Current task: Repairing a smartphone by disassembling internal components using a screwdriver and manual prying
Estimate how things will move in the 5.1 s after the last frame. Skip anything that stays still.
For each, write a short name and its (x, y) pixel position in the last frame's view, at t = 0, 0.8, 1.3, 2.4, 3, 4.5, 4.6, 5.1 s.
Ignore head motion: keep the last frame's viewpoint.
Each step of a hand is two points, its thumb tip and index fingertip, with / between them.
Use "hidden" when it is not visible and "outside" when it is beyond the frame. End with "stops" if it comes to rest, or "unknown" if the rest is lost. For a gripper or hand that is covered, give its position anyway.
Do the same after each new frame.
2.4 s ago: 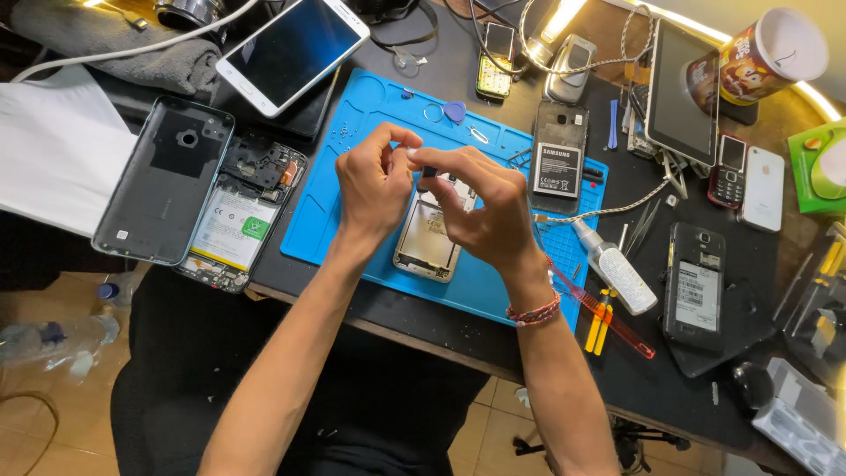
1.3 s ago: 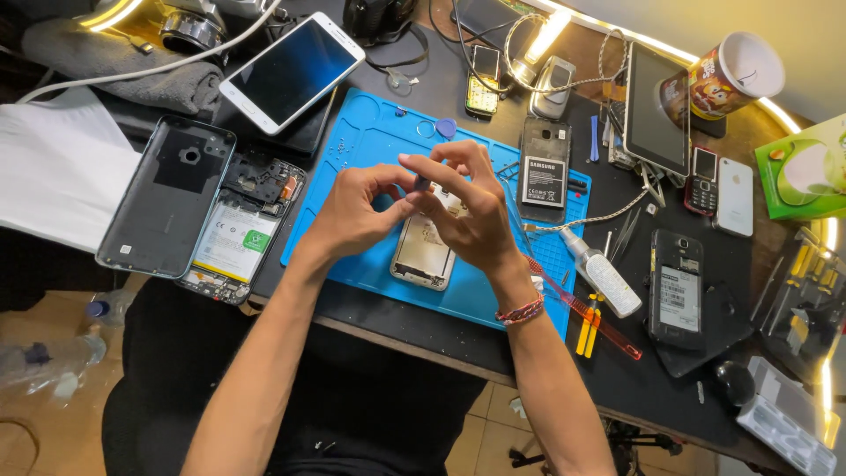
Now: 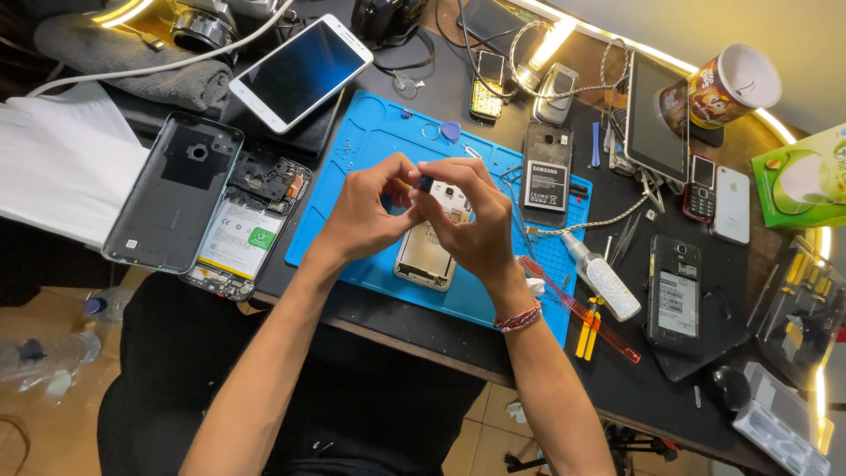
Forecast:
blue-handled precision screwdriver: (424, 184) (432, 186) (435, 181) (433, 179) (431, 187) (477, 176) (479, 174) (527, 152)
left hand: (434, 205)/(419, 193) (428, 206)/(425, 196) (428, 204)/(427, 189) (430, 203)/(435, 192) (429, 209)/(421, 193) (418, 207)/(411, 210) (418, 207)/(413, 211) (452, 168)/(444, 170)
right hand: (413, 194)/(421, 167) (417, 191)/(426, 163) (410, 194)/(431, 160) (422, 193)/(429, 157) (418, 194)/(428, 169) (465, 183)/(480, 160) (467, 182)/(482, 159) (513, 153)/(540, 133)

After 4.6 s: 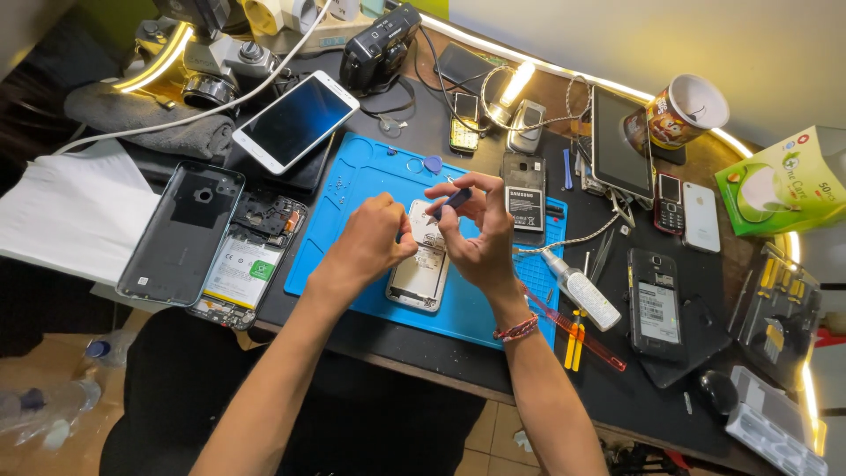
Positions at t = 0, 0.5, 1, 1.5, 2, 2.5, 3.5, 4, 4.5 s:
blue-handled precision screwdriver: (455, 200) (495, 178) (513, 174) (469, 202) (466, 207) (466, 212) (466, 215) (466, 219) (460, 216)
left hand: (406, 233)/(401, 238) (435, 196)/(427, 199) (443, 171)/(441, 173) (412, 226)/(420, 222) (417, 229)/(423, 226) (416, 230)/(425, 230) (439, 243)/(447, 227) (463, 236)/(455, 237) (459, 237)/(441, 235)
right hand: (444, 207)/(456, 187) (483, 180)/(505, 162) (497, 178)/(524, 158) (453, 210)/(477, 186) (447, 216)/(470, 194) (448, 223)/(470, 202) (449, 228)/(467, 207) (451, 225)/(460, 214) (444, 224)/(452, 207)

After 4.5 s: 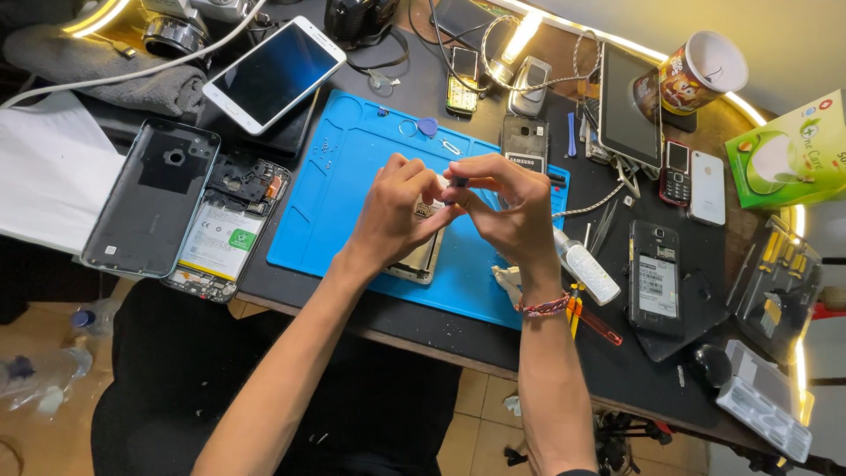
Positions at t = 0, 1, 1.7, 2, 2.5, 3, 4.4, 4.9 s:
left hand: (455, 207)/(436, 204) (456, 204)/(454, 202) (457, 205)/(448, 196) (458, 206)/(447, 201) (458, 207)/(442, 197) (456, 209)/(451, 196) (460, 210)/(447, 197) (461, 210)/(454, 194)

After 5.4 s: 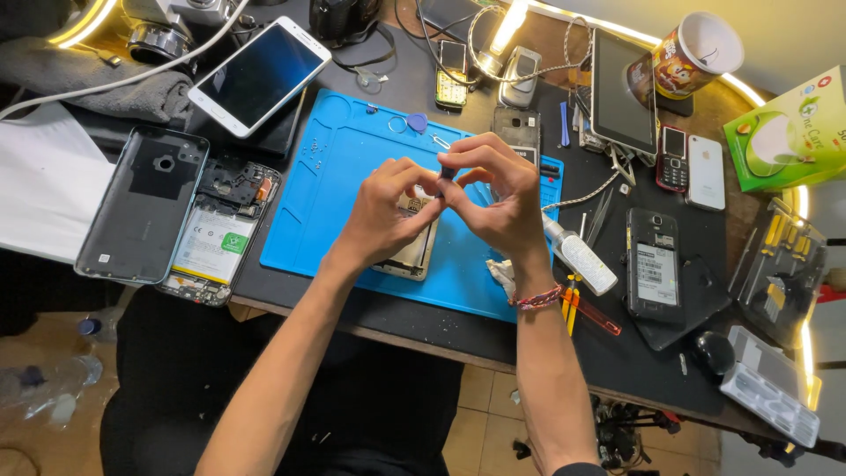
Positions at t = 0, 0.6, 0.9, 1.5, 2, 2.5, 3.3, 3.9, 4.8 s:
blue-handled precision screwdriver: (447, 173) (446, 177) (434, 174) (454, 207) (445, 191) (435, 182) (442, 179) (433, 172) (426, 170)
left hand: (446, 199)/(437, 194) (448, 202)/(431, 195) (446, 197)/(427, 195) (449, 221)/(446, 212) (447, 216)/(436, 211) (446, 212)/(428, 211) (448, 201)/(435, 196) (434, 190)/(432, 186) (432, 197)/(426, 189)
right hand: (435, 178)/(440, 161) (428, 183)/(430, 163) (421, 181)/(414, 157) (460, 209)/(443, 193) (441, 208)/(428, 183) (442, 200)/(427, 182) (447, 190)/(431, 183) (443, 176)/(417, 179) (435, 180)/(411, 178)

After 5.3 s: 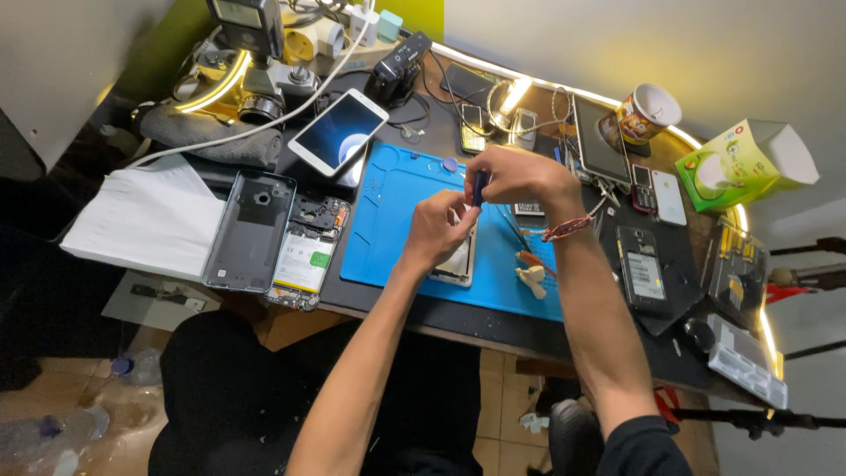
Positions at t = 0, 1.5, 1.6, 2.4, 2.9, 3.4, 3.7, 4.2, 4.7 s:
blue-handled precision screwdriver: (477, 189) (498, 189) (500, 188) (498, 197) (509, 196) (513, 197) stops
left hand: (479, 211)/(473, 206) (488, 206)/(489, 201) (488, 204)/(490, 199) (489, 217)/(485, 209) (476, 221)/(482, 217) (473, 238)/(469, 224) (471, 227)/(470, 223) (463, 230)/(467, 223) (471, 227)/(467, 223)
right hand: (489, 196)/(465, 197) (486, 192)/(486, 191) (487, 190)/(485, 191) (485, 204)/(501, 178) (498, 198)/(508, 181) (501, 202)/(511, 185) stops

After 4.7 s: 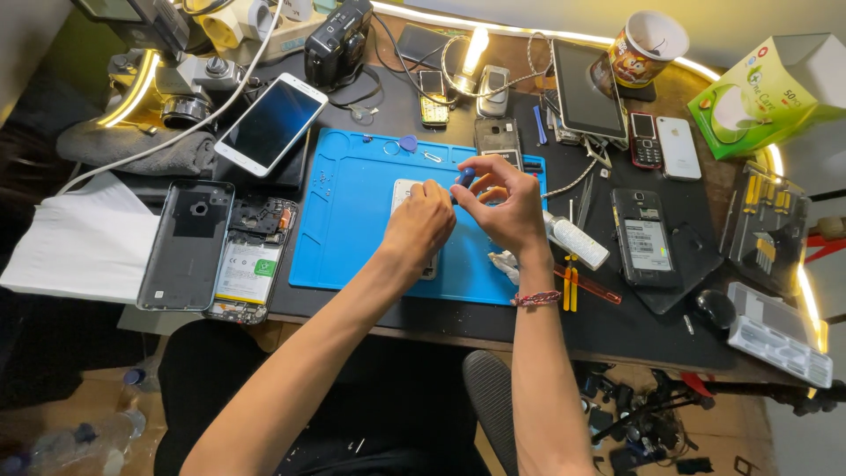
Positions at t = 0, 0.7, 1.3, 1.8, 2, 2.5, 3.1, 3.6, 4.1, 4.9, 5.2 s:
blue-handled precision screwdriver: (464, 178) (467, 181) (469, 175) (442, 163) (445, 148) (466, 141) (463, 145) (454, 147) (425, 152) (420, 152) (418, 148)
left hand: (437, 211)/(432, 207) (437, 216)/(430, 210) (441, 207)/(428, 201) (399, 175)/(398, 181) (412, 168)/(406, 168) (421, 144)/(417, 150) (408, 134)/(409, 148) (390, 150)/(395, 155) (372, 144)/(383, 144) (376, 150)/(383, 151) (378, 153)/(383, 153)
right hand: (448, 189)/(458, 167) (452, 191)/(463, 169) (457, 182)/(463, 162) (431, 166)/(443, 154) (437, 146)/(453, 140) (456, 140)/(472, 134) (451, 143)/(467, 132) (442, 147)/(456, 129) (413, 156)/(427, 138) (414, 156)/(424, 138) (409, 151)/(418, 140)

